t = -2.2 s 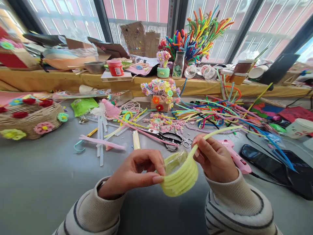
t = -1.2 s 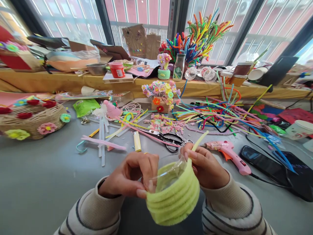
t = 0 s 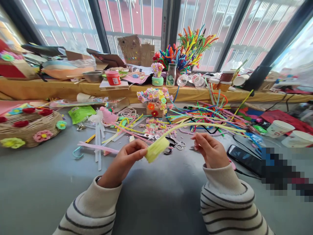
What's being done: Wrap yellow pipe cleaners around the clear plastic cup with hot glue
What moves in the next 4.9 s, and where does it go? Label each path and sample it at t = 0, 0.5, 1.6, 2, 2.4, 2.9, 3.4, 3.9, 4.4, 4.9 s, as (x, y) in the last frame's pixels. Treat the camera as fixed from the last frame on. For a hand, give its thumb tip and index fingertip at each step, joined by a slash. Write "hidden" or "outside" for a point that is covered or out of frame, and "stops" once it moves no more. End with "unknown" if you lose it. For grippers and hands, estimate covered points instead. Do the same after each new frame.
clear plastic cup wrapped in yellow pipe cleaners: (157, 149) (151, 141) (151, 141) (149, 140) (153, 141) (156, 145) (156, 145) (156, 146) (157, 147) (157, 148)
long yellow pipe cleaner: (188, 125) (169, 108) (167, 108) (165, 106) (171, 112) (175, 109) (224, 127) (201, 168) (190, 180) (190, 182)
black smartphone: (246, 159) (245, 158) (229, 145) (236, 152) stops
left hand: (148, 151)/(145, 155) (140, 142)/(139, 145) (139, 142)/(139, 146) (139, 141)/(139, 144) (147, 145)/(144, 146) (152, 151)/(150, 151) (150, 147)/(148, 148) (151, 148)/(150, 148) (152, 150)/(151, 149) (153, 151)/(152, 150)
right hand: (199, 136)/(196, 140) (253, 168)/(249, 156) (228, 152)/(231, 142) (226, 138)/(228, 132) (163, 144)/(165, 136) (163, 134)/(161, 134) (187, 127)/(182, 125) (173, 139)/(165, 135) (161, 149)/(164, 138) (159, 151)/(164, 138)

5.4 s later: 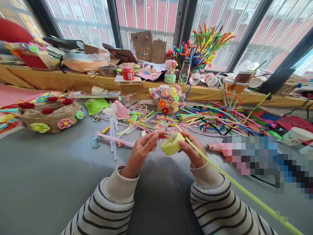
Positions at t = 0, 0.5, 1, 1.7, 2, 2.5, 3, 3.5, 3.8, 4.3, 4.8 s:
clear plastic cup wrapped in yellow pipe cleaners: (173, 144) (174, 142) (169, 139) (155, 129) (145, 125) (150, 132) (160, 133) (159, 132) (164, 135) (170, 140) (173, 142)
long yellow pipe cleaner: (227, 177) (236, 178) (235, 183) (232, 175) (215, 122) (159, 172) (171, 185) stops
pink hot glue gun: (228, 151) (228, 151) (228, 151) (228, 151) (228, 151) (228, 151) (228, 151) (220, 149) (212, 131) (219, 137) (218, 138)
left hand: (157, 134)/(165, 134) (172, 150)/(173, 134) (169, 145)/(172, 134) (153, 134)/(158, 126) (136, 129)/(147, 121) (140, 134)/(152, 125) (156, 134)/(163, 129) (157, 133)/(162, 128) (160, 134)/(167, 129) (165, 140)/(173, 135) (168, 142)/(175, 135)
right hand: (180, 140)/(179, 133) (187, 135)/(176, 132) (182, 137)/(176, 133) (191, 134)/(184, 131) (192, 143)/(189, 158) (170, 190)/(180, 193) (209, 157)/(217, 165) (215, 152)/(222, 156) (207, 139)/(213, 139) (208, 145)/(221, 153) (208, 145)/(220, 154)

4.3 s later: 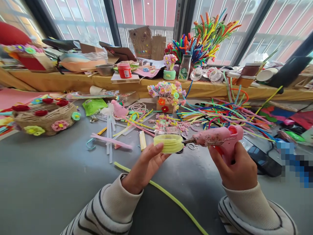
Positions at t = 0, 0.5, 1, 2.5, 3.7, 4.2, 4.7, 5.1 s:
pink hot glue gun: (224, 139) (221, 139) (220, 140) (221, 139) (227, 136) (229, 134) (232, 134) (232, 135)
left hand: (162, 142)/(171, 137) (165, 145)/(174, 136) (164, 145)/(173, 138) (162, 144)/(172, 137) (159, 145)/(170, 135) (158, 145)/(168, 133) stops
right hand: (211, 147)/(226, 156) (211, 147)/(225, 157) (211, 147)/(224, 158) (213, 148)/(226, 158) (214, 149)/(221, 149) (216, 148)/(222, 154) (216, 149)/(226, 159) (217, 149)/(223, 152)

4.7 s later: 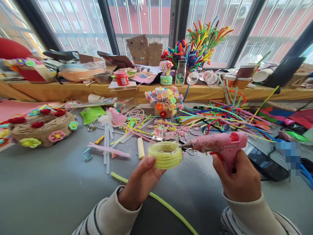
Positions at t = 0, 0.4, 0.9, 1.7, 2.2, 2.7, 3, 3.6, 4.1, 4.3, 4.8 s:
right hand: (216, 155)/(227, 165) (217, 154)/(223, 158) (217, 156)/(226, 163) stops

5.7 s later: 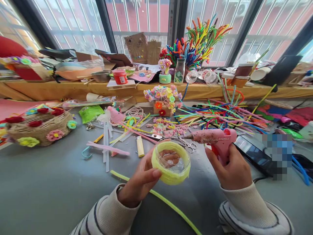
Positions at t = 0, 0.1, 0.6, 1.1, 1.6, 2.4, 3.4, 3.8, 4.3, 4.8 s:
clear plastic cup wrapped in yellow pipe cleaners: (171, 163) (169, 162) (144, 135) (150, 138) (147, 135) (144, 138) (160, 149) stops
long yellow pipe cleaner: (161, 197) (161, 197) (161, 197) (161, 197) (164, 214) (253, 140) (203, 155) (197, 161) (202, 160) (195, 162)
pink hot glue gun: (219, 140) (219, 138) (216, 152) (217, 164) stops
left hand: (161, 173)/(169, 139) (157, 167)/(167, 140) (130, 136)/(149, 128) (136, 138)/(151, 127) (135, 137)/(146, 126) (131, 138)/(148, 128) (154, 147)/(164, 141) (150, 144)/(163, 141) (154, 146)/(161, 138) (156, 149)/(159, 137)
right hand: (207, 149)/(220, 157) (208, 147)/(221, 155) (212, 157)/(219, 160) (188, 210)/(189, 195) (199, 215)/(189, 210) (222, 137)/(226, 144) (204, 144)/(203, 139) (205, 148)/(208, 151) (204, 147)/(204, 143) (203, 150)/(201, 150)

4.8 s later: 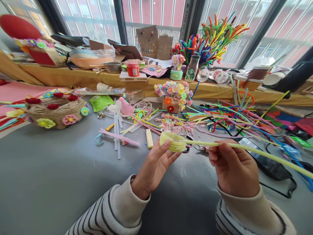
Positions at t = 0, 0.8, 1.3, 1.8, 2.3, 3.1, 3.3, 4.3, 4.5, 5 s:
long yellow pipe cleaner: (237, 146) (224, 149) (225, 150) (227, 150) (226, 149) (226, 150) (225, 150) (227, 149) (227, 149) (231, 149)
left hand: (169, 141)/(171, 130) (169, 141)/(171, 130) (169, 143)/(173, 133) (170, 147)/(173, 134) (170, 147)/(173, 135) (171, 147)/(171, 133) (171, 147)/(171, 133) (171, 147)/(173, 133) (171, 148)/(173, 134) (170, 150)/(178, 139)
right hand: (221, 144)/(217, 145) (202, 144)/(200, 144) (200, 145)/(198, 145) (198, 146)/(197, 146) (197, 147)/(196, 147) (196, 147)/(195, 148) (195, 148)/(194, 148) (195, 147)/(194, 148) (196, 147)/(196, 148) (199, 148)/(199, 149)

